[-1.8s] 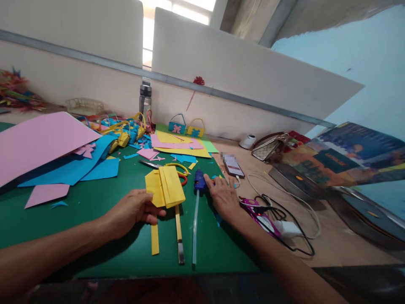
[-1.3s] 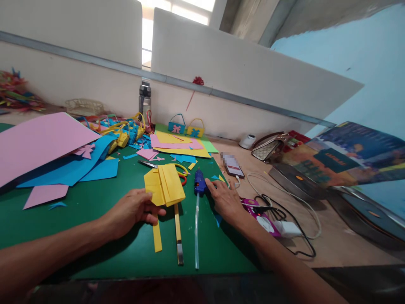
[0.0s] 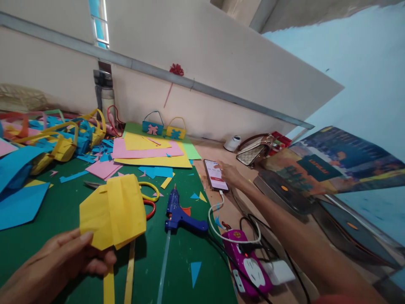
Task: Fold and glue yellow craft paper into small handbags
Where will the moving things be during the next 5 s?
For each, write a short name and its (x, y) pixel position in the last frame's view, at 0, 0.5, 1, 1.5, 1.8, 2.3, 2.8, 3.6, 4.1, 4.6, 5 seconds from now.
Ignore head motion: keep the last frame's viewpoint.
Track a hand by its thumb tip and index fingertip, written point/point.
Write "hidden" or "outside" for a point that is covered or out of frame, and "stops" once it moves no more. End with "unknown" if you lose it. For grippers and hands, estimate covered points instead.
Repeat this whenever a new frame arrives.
folded yellow paper handbag: (115, 212) (115, 211) (103, 202) (92, 208) (94, 208) (96, 209) (94, 209) (92, 213) (89, 215) (93, 215) (89, 214)
yellow paper handle strip: (109, 285) (109, 285) (109, 285) (109, 285) (109, 285) (118, 257) (108, 258) (116, 272) (116, 272) (112, 247) (110, 245)
left hand: (97, 227)/(111, 234) (97, 224)/(112, 232) (88, 221)/(92, 231) (79, 225)/(81, 241) (80, 226)/(80, 244) (83, 225)/(82, 242) (79, 228)/(80, 236) (78, 231)/(81, 238) (78, 231)/(80, 242) (79, 233)/(84, 243) (78, 231)/(82, 239)

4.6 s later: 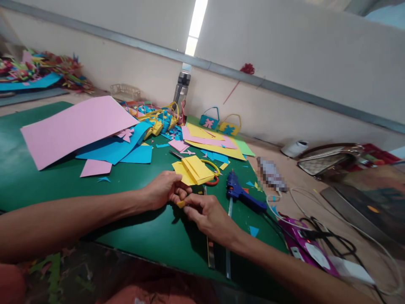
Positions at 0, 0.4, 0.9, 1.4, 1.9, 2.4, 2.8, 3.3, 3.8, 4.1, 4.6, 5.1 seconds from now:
folded yellow paper handbag: (193, 171) (191, 169) (192, 172) (190, 175) (198, 177) (201, 165) (198, 166) (198, 167) stops
yellow paper handle strip: (181, 204) (182, 202) (187, 198) (190, 203) (182, 215) (196, 198) (197, 198) (200, 195) (200, 194) (199, 193) stops
left hand: (183, 180)/(189, 185) (183, 178)/(189, 182) (185, 179)/(192, 184) (182, 189)/(191, 192) (187, 185)/(194, 196) (193, 180)/(193, 175) (193, 181)/(193, 175) (195, 182)/(193, 172) (198, 183)/(195, 174) (198, 184)/(196, 175) (199, 186)/(197, 177) (200, 187)/(200, 178)
right hand: (186, 209)/(183, 215) (182, 206)/(183, 204) (186, 199)/(193, 207) (192, 200)/(194, 206) (186, 216)/(187, 223) (199, 197)/(203, 206) (199, 198)/(203, 208) (201, 193)/(202, 200) (201, 191)/(196, 188) stops

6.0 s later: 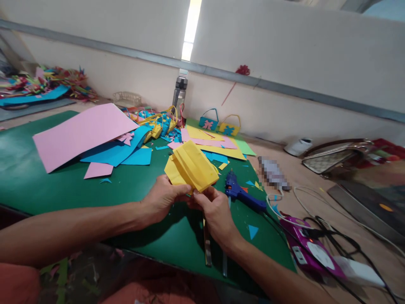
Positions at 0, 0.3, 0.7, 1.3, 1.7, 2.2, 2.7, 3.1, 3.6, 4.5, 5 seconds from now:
folded yellow paper handbag: (192, 167) (190, 168) (190, 169) (191, 169) (199, 166) (194, 172) (189, 177) (190, 175) (188, 208) (191, 210) (190, 205)
yellow paper handle strip: hidden hidden (190, 194) (191, 192) (200, 194) (192, 194) (193, 196) (189, 198) (180, 179) stops
left hand: (197, 188)/(195, 177) (196, 190)/(195, 177) (191, 188)/(194, 174) (192, 181)/(194, 179) (185, 169)/(182, 191) (184, 187)/(187, 185) (185, 195)/(188, 197) (186, 180)/(183, 184) (195, 181)/(191, 184) (193, 182)/(192, 185) (192, 184)/(189, 185)
right hand: (191, 190)/(190, 189) (188, 190)/(187, 189) (188, 192)/(187, 195) (191, 192)/(190, 196) (199, 185)/(200, 194) (192, 189)/(195, 198) (190, 193)/(199, 204) (205, 183)/(201, 190) (203, 185)/(203, 176) stops

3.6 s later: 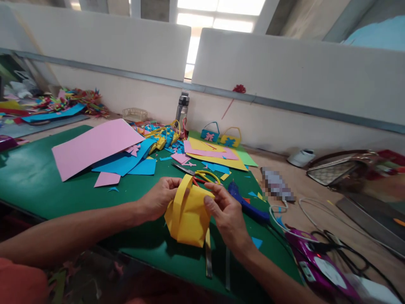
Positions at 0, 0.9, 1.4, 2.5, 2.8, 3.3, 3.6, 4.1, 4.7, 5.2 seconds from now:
folded yellow paper handbag: (189, 216) (193, 219) (192, 214) (192, 201) (192, 202) (196, 209) (197, 210) (184, 190) (186, 199) (189, 201)
yellow paper handle strip: (182, 188) (183, 189) (185, 189) (196, 233) (196, 237) (201, 242) (201, 241) (192, 222) (195, 229) (196, 232)
left hand: (195, 189)/(192, 193) (194, 191)/(193, 195) (193, 193)/(190, 194) (185, 222)/(175, 225) (185, 226)/(176, 227) (186, 230)/(176, 230) (187, 230)/(178, 230) (187, 218)/(187, 214) (188, 225)/(188, 223) (187, 228)/(189, 224)
right hand: (203, 194)/(203, 186) (203, 193)/(205, 187) (203, 192)/(204, 187) (206, 220)/(197, 228) (206, 223)/(198, 229) (203, 222)/(200, 226) (203, 221)/(199, 222) (199, 214)/(198, 209) (201, 209)/(199, 217) (204, 209)/(203, 220)

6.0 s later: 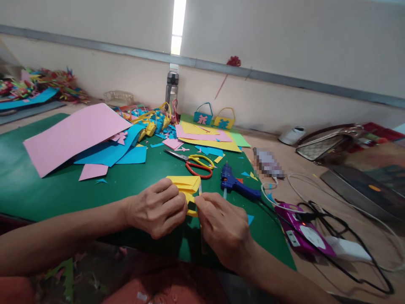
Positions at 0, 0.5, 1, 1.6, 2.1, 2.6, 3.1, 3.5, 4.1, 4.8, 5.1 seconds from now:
folded yellow paper handbag: (185, 187) (182, 187) (180, 188) (182, 193) (183, 193) (183, 192) (183, 192) (189, 182) (181, 217) (180, 217) (177, 215)
yellow paper handle strip: (192, 214) (190, 212) hidden hidden hidden hidden hidden (189, 210) (180, 180) (193, 184) (188, 185)
left hand: (183, 214)/(180, 211) (182, 223)/(179, 220) (182, 232)/(179, 225) (180, 241)/(178, 234) (180, 238)/(175, 235) (179, 242)/(176, 230) (179, 242)/(174, 231) (182, 191)/(181, 198) (188, 180)/(182, 175) (186, 192)/(181, 197) (185, 190)/(179, 194)
right hand: (202, 204)/(193, 203) (201, 212)/(191, 203) (200, 220)/(191, 208) (209, 232)/(194, 216) (207, 233)/(193, 215) (209, 232)/(194, 214) (208, 234)/(192, 215) (212, 217)/(208, 194) (190, 181)/(181, 174) (182, 181)/(186, 185) (180, 184)/(180, 183)

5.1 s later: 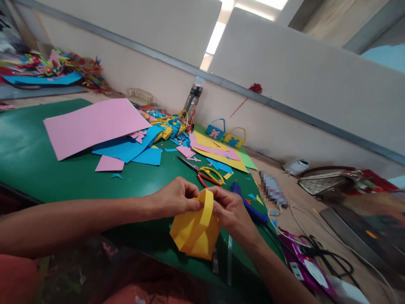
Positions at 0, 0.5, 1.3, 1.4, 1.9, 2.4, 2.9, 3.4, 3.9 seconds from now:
folded yellow paper handbag: (195, 229) (198, 233) (202, 232) (201, 231) (198, 243) (197, 245) (196, 246) (196, 242) (198, 243)
yellow paper handle strip: (208, 201) (201, 202) (202, 201) (201, 202) (201, 212) (199, 213) (201, 214) (203, 211) (204, 210)
left hand: (205, 205)/(198, 207) (205, 200)/(200, 210) (209, 211)/(205, 211) (209, 209)/(202, 210) (208, 219)/(195, 216) (207, 216)/(197, 219) (201, 208)/(196, 211) (208, 214)/(196, 213) unknown
right hand: (203, 199)/(199, 197) (207, 207)/(203, 208) (208, 206)/(207, 212) (208, 205)/(207, 211) (206, 209)/(215, 218) (207, 209)/(220, 220) (207, 209)/(214, 219) (208, 205)/(216, 216) (208, 206)/(216, 215)

